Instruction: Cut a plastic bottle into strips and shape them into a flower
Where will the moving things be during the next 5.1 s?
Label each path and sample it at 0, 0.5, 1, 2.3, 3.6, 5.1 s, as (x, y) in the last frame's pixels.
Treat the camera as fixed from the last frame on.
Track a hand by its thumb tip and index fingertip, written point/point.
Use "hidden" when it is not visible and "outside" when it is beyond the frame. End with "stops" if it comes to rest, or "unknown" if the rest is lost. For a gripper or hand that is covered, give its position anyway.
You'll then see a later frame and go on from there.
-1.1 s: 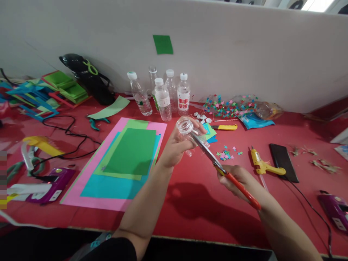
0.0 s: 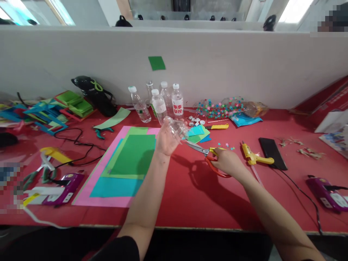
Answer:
clear plastic bottle top cut into strips: (177, 130) (185, 140) (185, 140) (207, 159) (211, 132) (215, 136)
scissors with red and yellow handles: (208, 154) (201, 163) (199, 168) (193, 173) stops
left hand: (169, 119)/(176, 120) (180, 135)/(185, 136) (183, 141)/(187, 144) (201, 150)/(199, 162) (214, 148)/(214, 138) (210, 146)/(216, 148)
right hand: (212, 158)/(214, 158) (204, 169)/(206, 163) (203, 174)/(203, 165) (214, 157)/(215, 147) (209, 149)/(211, 122) (226, 133)/(226, 130)

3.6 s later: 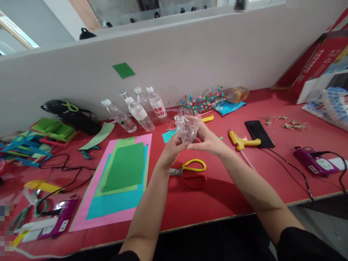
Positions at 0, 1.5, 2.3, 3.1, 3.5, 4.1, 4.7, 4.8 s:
clear plastic bottle top cut into strips: (186, 129) (193, 131) (188, 126) (187, 124) (184, 126) (191, 128) (198, 132) (198, 132)
left hand: (193, 144)/(193, 134) (191, 142)/(198, 143) (187, 131)/(192, 139) (186, 131)/(192, 140) (190, 139)/(193, 135) (194, 142)/(196, 135) (199, 146)/(200, 139) (199, 146)/(200, 140)
right hand: (186, 147)/(185, 119) (201, 127)/(200, 123) (192, 133)/(191, 136) (191, 133)/(191, 136) (190, 136)/(189, 139) (203, 126)/(199, 123) (205, 125)/(204, 126) (206, 124)/(205, 126)

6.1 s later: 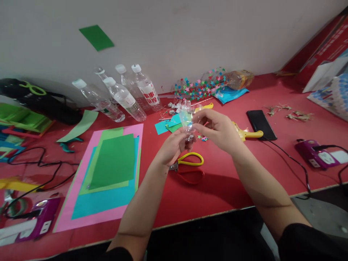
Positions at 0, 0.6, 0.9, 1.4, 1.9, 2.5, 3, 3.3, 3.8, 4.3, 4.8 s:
clear plastic bottle top cut into strips: (188, 118) (184, 117) (182, 117) (186, 115) (189, 117) (200, 123) (197, 123) (199, 123) (201, 123) (201, 123) (191, 119)
left hand: (192, 133)/(193, 131) (188, 130)/(190, 132) (186, 130)/(188, 132) (191, 132)/(191, 125) (191, 136)/(192, 128) (197, 140)/(198, 133) (195, 137)/(196, 134) (196, 138)/(198, 136) (198, 140)/(199, 138) (197, 139)/(199, 138) (194, 136)/(195, 134)
right hand: (193, 125)/(194, 125) (191, 129)/(188, 133) (189, 131)/(186, 131) (192, 130)/(187, 126) (214, 115)/(209, 108) (213, 113)/(214, 117) (215, 111)/(214, 116) (212, 110)/(214, 115) (212, 110)/(213, 113) (213, 110)/(211, 102) (202, 124)/(200, 124)

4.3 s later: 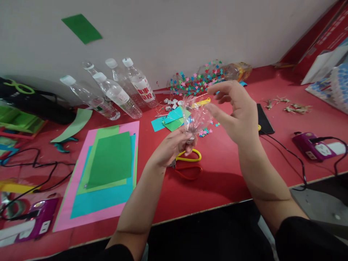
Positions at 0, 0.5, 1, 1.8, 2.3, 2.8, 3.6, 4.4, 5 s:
clear plastic bottle top cut into strips: (196, 118) (186, 114) (181, 111) (186, 113) (185, 114) (182, 114) (181, 114) (179, 111) (184, 114)
left hand: (193, 135)/(195, 133) (189, 132)/(191, 130) (189, 130)/(191, 129) (187, 131)/(190, 131) (189, 130)/(192, 131) (186, 124)/(189, 128) (184, 128)/(186, 129) (184, 128)/(185, 127) (184, 132)/(188, 128)
right hand: (207, 104)/(205, 95) (197, 118)/(194, 119) (194, 120)/(194, 118) (194, 120)/(191, 121) (194, 121)/(192, 122) (193, 119)/(191, 122) (188, 123)/(188, 128) (187, 123)/(187, 126) (203, 112)/(200, 113)

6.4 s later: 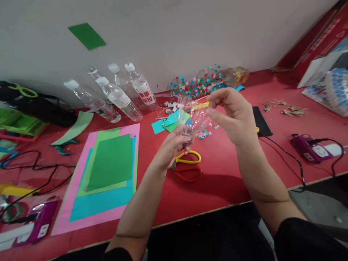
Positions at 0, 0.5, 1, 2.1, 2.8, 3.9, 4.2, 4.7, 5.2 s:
clear plastic bottle top cut into strips: (191, 118) (190, 118) (191, 119) (189, 120) (180, 112) (172, 114) stops
left hand: (190, 138)/(191, 131) (190, 138)/(190, 129) (188, 138)/(192, 131) (189, 130)/(194, 134) (187, 131)/(186, 126) (182, 134)/(177, 118) (182, 134)/(179, 118) (184, 133)/(183, 120) (183, 136)/(186, 124)
right hand: (209, 110)/(208, 104) (204, 111)/(208, 114) (205, 115)/(210, 117) (205, 116)/(200, 119) (205, 115)/(206, 118) (202, 134)/(202, 138) (195, 137)/(193, 135) (190, 135)/(182, 127) (188, 137)/(176, 120)

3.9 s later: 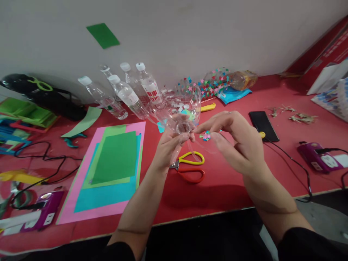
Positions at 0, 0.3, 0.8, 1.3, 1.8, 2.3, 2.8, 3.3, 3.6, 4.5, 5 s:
clear plastic bottle top cut into strips: (182, 114) (182, 114) (183, 112) (183, 113) (184, 114) (184, 116) (192, 121) (193, 122) (189, 120) (189, 115) (187, 113)
left hand: (189, 134)/(185, 118) (190, 134)/(187, 119) (191, 134)/(191, 121) (190, 136)/(193, 125) (190, 137)/(192, 124) (191, 135)/(190, 124) (195, 138)/(194, 128) (196, 138)/(194, 128) (193, 136)/(193, 126) (193, 136)/(194, 126) (191, 132)/(191, 127)
right hand: (211, 135)/(211, 139) (204, 138)/(202, 136) (198, 136)/(192, 127) (196, 137)/(188, 120) (196, 138)/(187, 120) (200, 142)/(192, 124) (212, 122)/(207, 109) (216, 124)/(217, 128) (211, 136)/(211, 138) (197, 142)/(199, 138) (197, 135)/(197, 142)

